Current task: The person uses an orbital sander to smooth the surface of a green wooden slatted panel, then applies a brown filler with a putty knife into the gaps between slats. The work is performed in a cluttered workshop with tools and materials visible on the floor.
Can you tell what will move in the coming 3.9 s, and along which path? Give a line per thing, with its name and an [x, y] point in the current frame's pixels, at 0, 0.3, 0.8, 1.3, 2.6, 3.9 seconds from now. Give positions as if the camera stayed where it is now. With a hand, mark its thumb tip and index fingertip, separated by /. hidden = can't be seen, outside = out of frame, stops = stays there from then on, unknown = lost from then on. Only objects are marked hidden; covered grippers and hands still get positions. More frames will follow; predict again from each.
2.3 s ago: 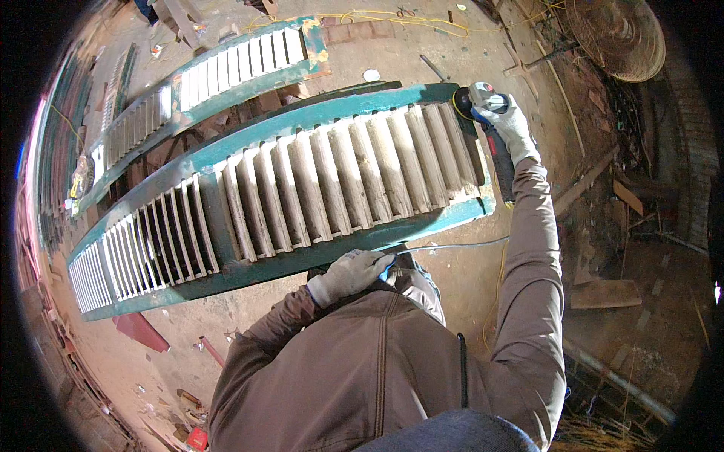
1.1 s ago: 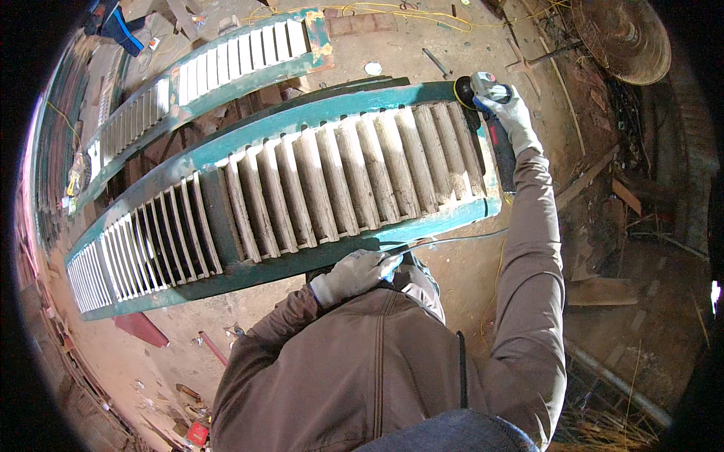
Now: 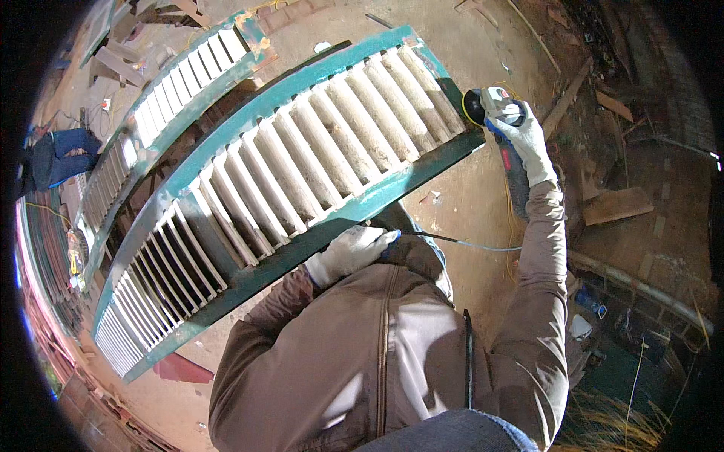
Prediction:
angle grinder with sanding pad: [502, 122] [478, 97] [469, 83] [500, 136] stops
left hand: [382, 247]/[398, 230] [376, 248]/[386, 230] [376, 245]/[387, 228] [384, 250]/[399, 235] [430, 238]/[426, 238] [429, 245]/[422, 242]
right hand: [487, 119]/[507, 100] [457, 90]/[478, 72] [446, 76]/[467, 58] [481, 129]/[503, 108] [491, 134]/[510, 116] [488, 132]/[508, 110]

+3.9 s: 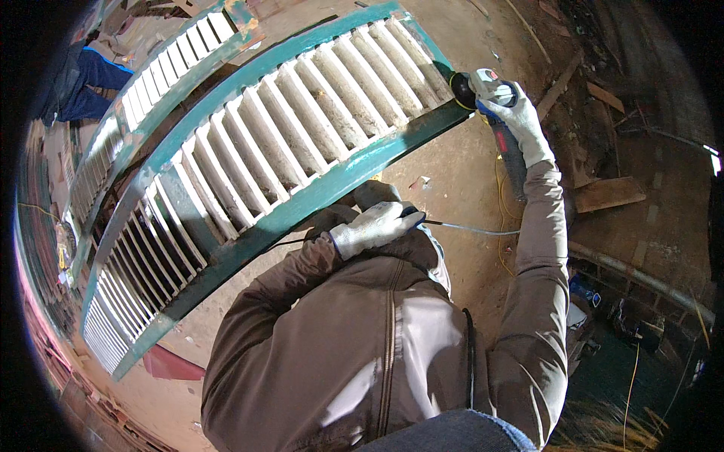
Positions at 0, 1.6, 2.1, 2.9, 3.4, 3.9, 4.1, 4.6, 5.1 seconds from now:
angle grinder with sanding pad: [493, 108] [505, 119] [504, 112] [509, 125] [504, 199] [510, 179] [516, 143] [488, 90] [480, 87]
right hand: [479, 101]/[498, 81] [491, 109]/[510, 94] [490, 105]/[508, 91] [501, 118]/[516, 108] [499, 186]/[514, 178] [504, 173]/[522, 160] [505, 140]/[522, 121] [474, 89]/[487, 68] [467, 85]/[483, 64]

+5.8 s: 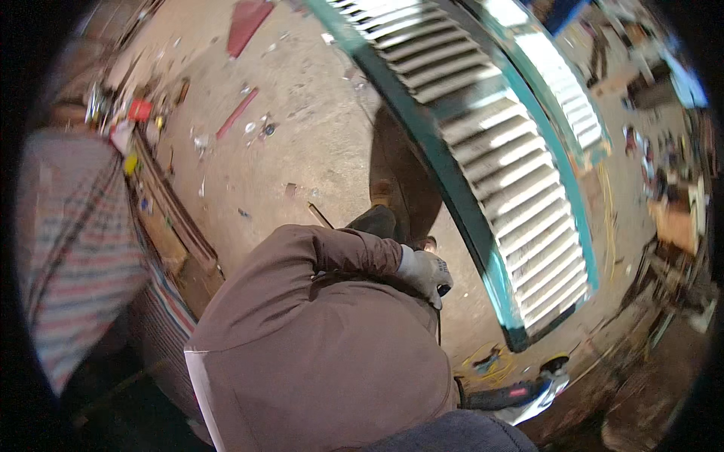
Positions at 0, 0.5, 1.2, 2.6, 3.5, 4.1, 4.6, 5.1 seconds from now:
angle grinder with sanding pad: [523, 391] [509, 296] [404, 108] outside outside outside outside outside
left hand: [437, 306]/[443, 288] [330, 180]/[333, 177] [291, 102]/[289, 104] [217, 7]/[214, 8] outside outside outside outside
right hand: [549, 382]/[557, 374] [550, 256]/[565, 249] [408, 77]/[450, 76] outside outside outside outside outside

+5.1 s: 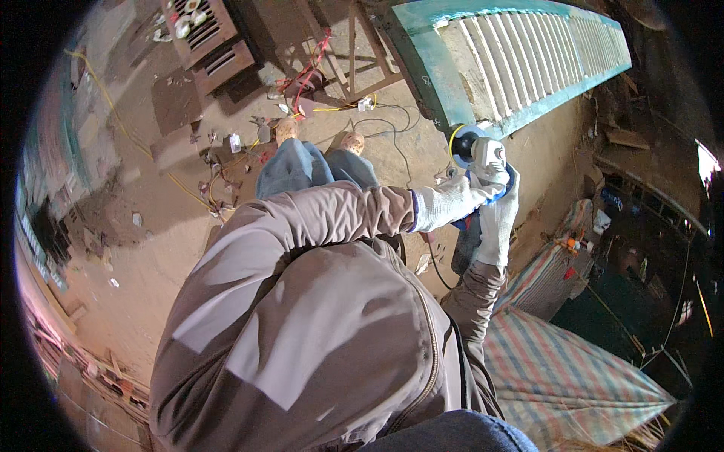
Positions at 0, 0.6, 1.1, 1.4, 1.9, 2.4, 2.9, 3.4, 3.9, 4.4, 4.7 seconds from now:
angle grinder with sanding pad: [484, 172] [483, 181] [483, 173] [482, 180] [478, 183] [485, 181] [485, 173] [477, 183] [465, 105] [449, 61] [454, 71]
left hand: [493, 198]/[487, 195] [479, 204]/[476, 205] [484, 192]/[478, 200] [475, 199]/[468, 207] [474, 203]/[463, 210] [471, 207]/[471, 208] [488, 195]/[477, 202] [449, 202]/[462, 199] [468, 128]/[463, 139] [466, 76]/[458, 96] [464, 98]/[468, 106]
right hand: [471, 172]/[499, 158] [471, 178]/[501, 175] [471, 170]/[502, 167] [469, 175]/[501, 172] [464, 175]/[499, 174] [474, 177]/[504, 176] [470, 171]/[501, 169] [468, 176]/[499, 177] [452, 100]/[487, 99] [434, 69]/[473, 62] [436, 74]/[477, 67]

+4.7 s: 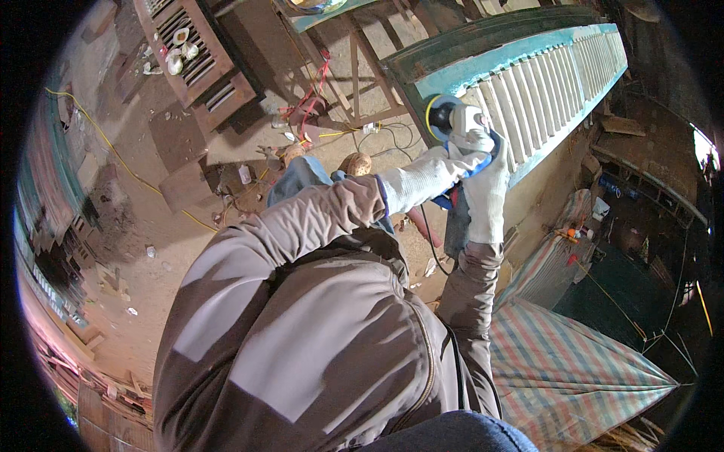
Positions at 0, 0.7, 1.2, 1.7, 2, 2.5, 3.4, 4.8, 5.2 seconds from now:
angle grinder with sanding pad: [467, 136] [473, 123] [476, 132] [469, 109] [471, 109] [469, 159] [463, 138] [537, 183] [539, 187]
left hand: [476, 165]/[479, 165] [485, 145]/[482, 150] [485, 157]/[488, 152] [486, 128]/[480, 136] [488, 131]/[483, 136] [477, 183]/[468, 189] [464, 154]/[465, 161] [544, 199]/[538, 197] [551, 205]/[542, 204]
right hand: [452, 145]/[488, 131] [455, 132]/[491, 118] [459, 142]/[494, 127] [452, 119]/[489, 104] [455, 123]/[490, 108] [455, 165]/[491, 152] [465, 145]/[486, 142] [531, 191]/[548, 176] [534, 196]/[550, 179]

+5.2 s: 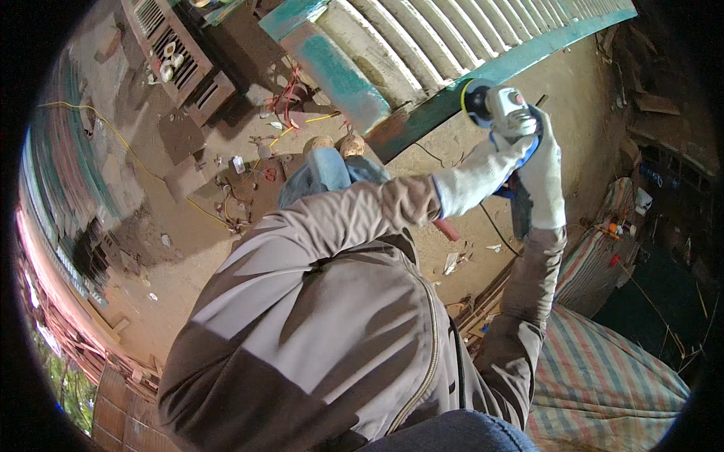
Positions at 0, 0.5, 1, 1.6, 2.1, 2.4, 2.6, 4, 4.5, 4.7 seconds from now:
angle grinder with sanding pad: [509, 120] [452, 149] [482, 125] [549, 84] [571, 78] [538, 92] [549, 80] [609, 99] [607, 78] [603, 55]
left hand: [531, 144]/[524, 150] [459, 177]/[464, 175] [510, 146]/[509, 149] [573, 98]/[571, 100] [591, 93]/[589, 97] [557, 102]/[559, 106] [571, 96]/[569, 100] [606, 94]/[593, 69] [473, 29]/outside outside
right hand: [503, 133]/[527, 108] [445, 173]/[469, 125] [480, 150]/[494, 97] [545, 100]/[554, 67] [565, 90]/[577, 64] [536, 113]/[545, 71] [548, 99]/[556, 62] [614, 71]/[611, 69] [604, 61]/[609, 55] [597, 46]/[603, 39]

